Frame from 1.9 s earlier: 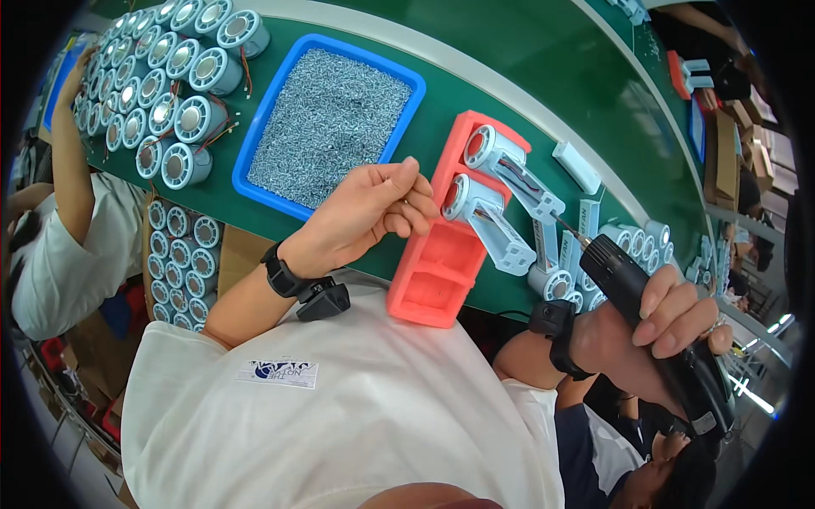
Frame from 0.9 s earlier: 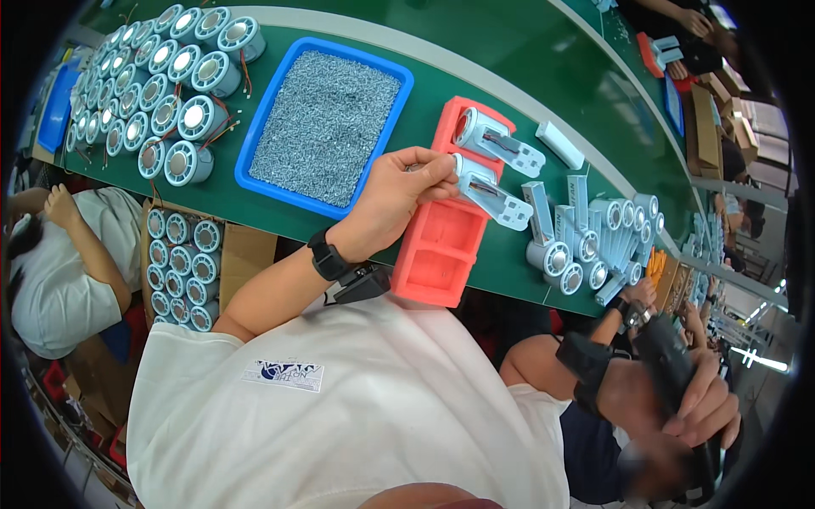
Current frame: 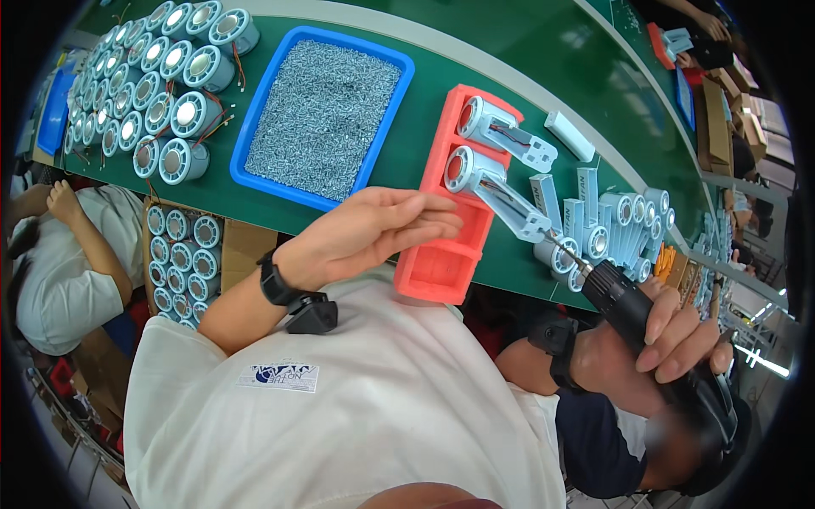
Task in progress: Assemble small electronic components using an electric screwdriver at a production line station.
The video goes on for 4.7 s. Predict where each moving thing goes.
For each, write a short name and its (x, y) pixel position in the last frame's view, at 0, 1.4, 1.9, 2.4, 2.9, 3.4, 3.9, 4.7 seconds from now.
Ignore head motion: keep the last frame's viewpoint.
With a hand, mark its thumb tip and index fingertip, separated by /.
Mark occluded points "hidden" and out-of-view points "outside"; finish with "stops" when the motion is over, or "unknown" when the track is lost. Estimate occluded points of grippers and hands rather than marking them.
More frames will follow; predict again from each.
black electric screwdriver: (656, 346) (656, 326) (656, 330) (653, 324) (659, 328) (656, 334) (645, 324) (675, 242)
left hand: (427, 181)/(450, 202) (466, 171)/(476, 182) (416, 170)/(437, 188) (455, 169)/(463, 182) (467, 168)/(479, 180) (450, 205)/(466, 216) (462, 196)/(476, 194) (357, 139)/(358, 110)
right hand: (706, 407)/(711, 357) (711, 381)/(712, 344) (713, 396)/(712, 343) (706, 388)/(699, 331) (712, 381)/(713, 345) (714, 401)/(711, 350) (682, 377)/(677, 344) (569, 184)/(596, 181)

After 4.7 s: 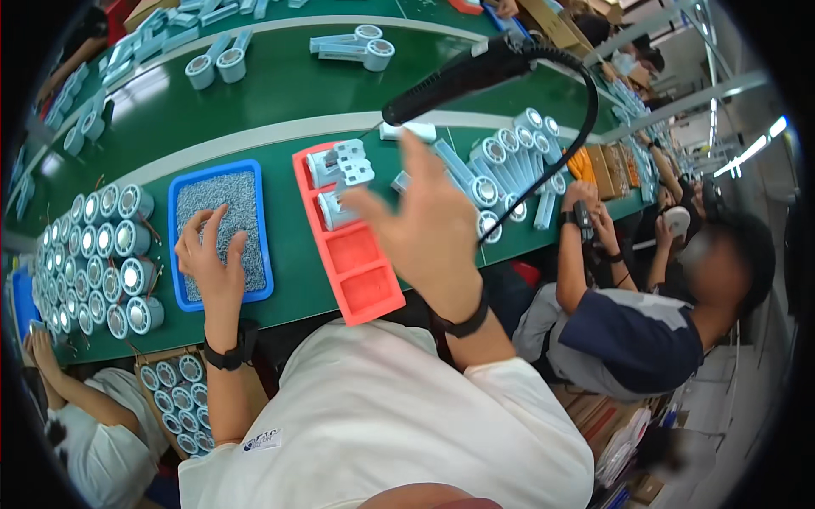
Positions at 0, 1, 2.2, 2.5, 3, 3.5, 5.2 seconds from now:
black electric screwdriver: (456, 79) (456, 79) (456, 79) (456, 79) (456, 79) (456, 79) (464, 110)
light blue handheld fan: (204, 65) (204, 65) (265, 33) (354, 125) (308, 137) (304, 151) (304, 151)
light blue handheld fan: (233, 59) (233, 59) (282, 41) (369, 176) (318, 198) (335, 208) (336, 213)
left hand: (247, 237)/(237, 217) (328, 281)/(325, 259) (282, 59)/(265, 47) (360, 218)/(345, 159) (327, 163)/(320, 136) (250, 225)/(237, 188) (297, 176)/(306, 172)
right hand: (381, 168)/(407, 149) (589, 156)/(592, 160) (361, 171)/(361, 155) (359, 193)/(362, 147) (335, 213)/(334, 184) (376, 216)/(370, 194) (639, 150)/(542, 72)

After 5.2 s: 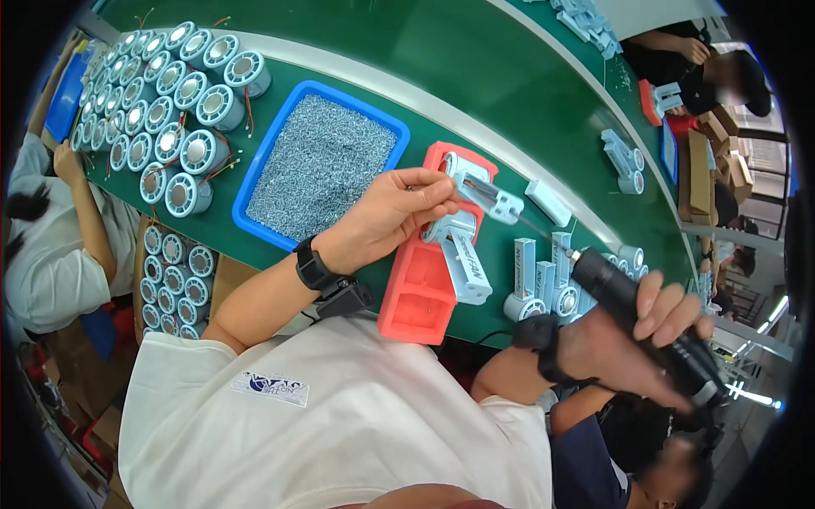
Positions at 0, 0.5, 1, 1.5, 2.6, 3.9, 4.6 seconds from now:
black electric screwdriver: (649, 321) (637, 299) (634, 306) (635, 307) (633, 297) stops
left hand: (444, 180)/(453, 181) (452, 183)/(463, 192) (386, 196)/(400, 219) (453, 170)/(459, 179) (388, 170)/(409, 188) (455, 159)/(461, 178) (381, 183)/(403, 197)
right hand: (692, 418)/(703, 326) (694, 378)/(699, 298) (688, 394)/(693, 296) (681, 391)/(684, 303) (690, 389)/(696, 287) (701, 348)/(690, 294) (702, 379)/(697, 288)

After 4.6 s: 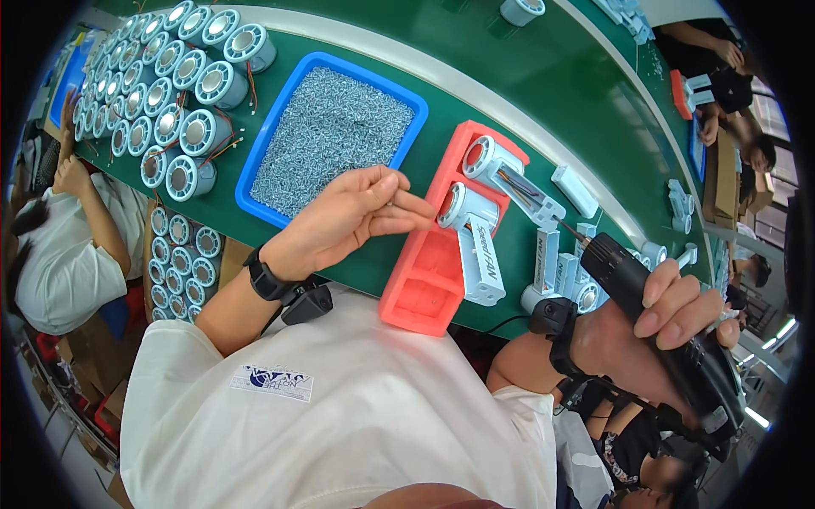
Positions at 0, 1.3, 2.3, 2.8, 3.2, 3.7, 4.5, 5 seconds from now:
black electric screwdriver: (660, 328) (654, 316) (632, 378) (626, 385) (623, 380) (629, 376) stops
left hand: (396, 170)/(419, 184) (447, 248)/(448, 256) (461, 228)/(469, 239) (386, 227)/(404, 254) (409, 226)/(416, 257) (456, 221)/(467, 229) (452, 211)/(465, 229) (393, 215)/(419, 219)
right hand: (709, 423)/(724, 332) (690, 429)/(702, 363) (670, 449)/(673, 422) (657, 453)/(668, 414) (657, 440)/(654, 412) (661, 449)/(665, 417) (673, 434)/(672, 409) (663, 461)/(678, 412)

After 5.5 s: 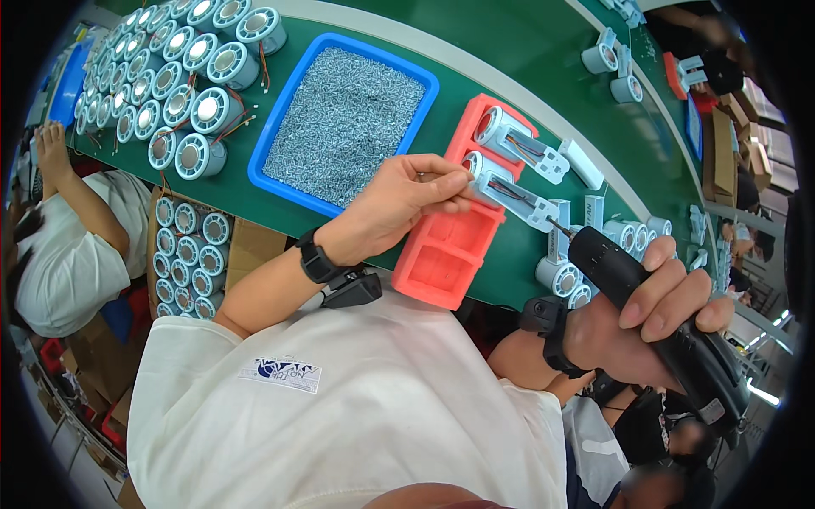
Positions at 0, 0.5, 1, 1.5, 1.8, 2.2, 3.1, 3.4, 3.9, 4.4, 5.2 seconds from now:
black electric screwdriver: (656, 321) (656, 331) (654, 341) (656, 334) (714, 337) (669, 295) stops
red plastic fixture tray: (458, 209) (458, 209) (458, 209) (458, 209) (458, 209) (464, 203) (454, 186) (438, 195) (441, 206) stops
light blue handheld fan: (600, 55) (600, 55) (600, 55) (600, 55) (600, 55) (600, 55) (600, 55) (600, 55) (670, 111) (693, 88) (523, 76)
light blue handheld fan: (625, 81) (625, 81) (625, 81) (625, 81) (625, 81) (625, 81) (625, 81) (625, 81) (683, 125) (705, 110) (534, 144)
left hand: (458, 173)/(465, 187) (469, 180)/(482, 190) (468, 211)/(484, 221) (472, 198)/(491, 204) (379, 147)/(393, 128) (440, 265)/(462, 231) (447, 260)/(464, 250) (432, 268)/(452, 254) (613, 125)/(586, 97) (658, 96)/(625, 107) (510, 102)/(498, 72)
right hand: (707, 378)/(712, 320) (715, 383)/(715, 340) (711, 396)/(710, 341) (711, 372)/(694, 337) (738, 404)/(742, 337) (525, 214)/(581, 217) (651, 305)/(649, 312) (700, 170)/(702, 172) (636, 120)/(645, 120) (640, 111)/(651, 110) (512, 169)/(537, 124)

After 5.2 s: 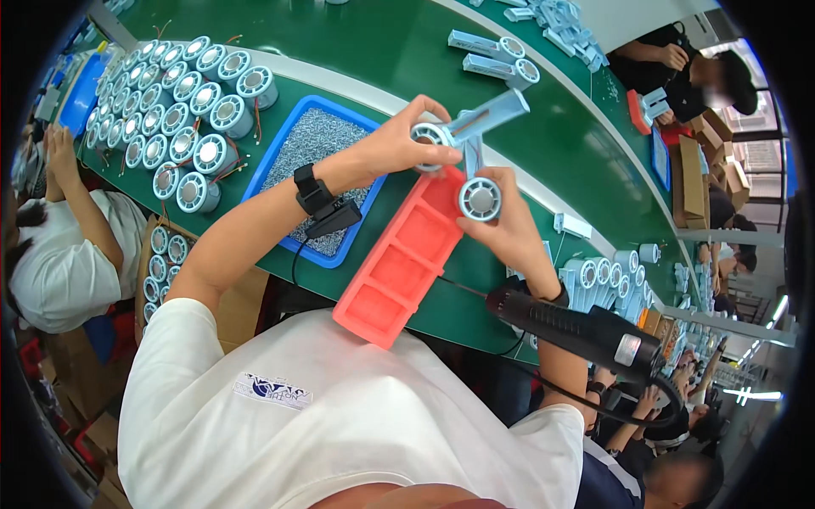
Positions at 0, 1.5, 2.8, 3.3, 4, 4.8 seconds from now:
black electric screwdriver: (573, 331) (573, 331) (573, 331) (617, 302) (682, 282) (644, 281)
red plastic fixture tray: (405, 257) (405, 257) (424, 246) stops
light blue handheld fan: (465, 127) (468, 178) stops
light blue handheld fan: (478, 186) (475, 216) (453, 216) stops
left hand: (458, 151)/(452, 125) (418, 204)/(424, 174) (403, 263)/(403, 263) (316, 186)/(317, 177) (304, 144)/(294, 158) (428, 175)/(436, 182)
right hand: (465, 212)/(486, 169) (461, 250)/(466, 217) (569, 308)/(584, 300) (646, 329)/(635, 261) (734, 406)/(737, 267) (702, 364)/(689, 282)

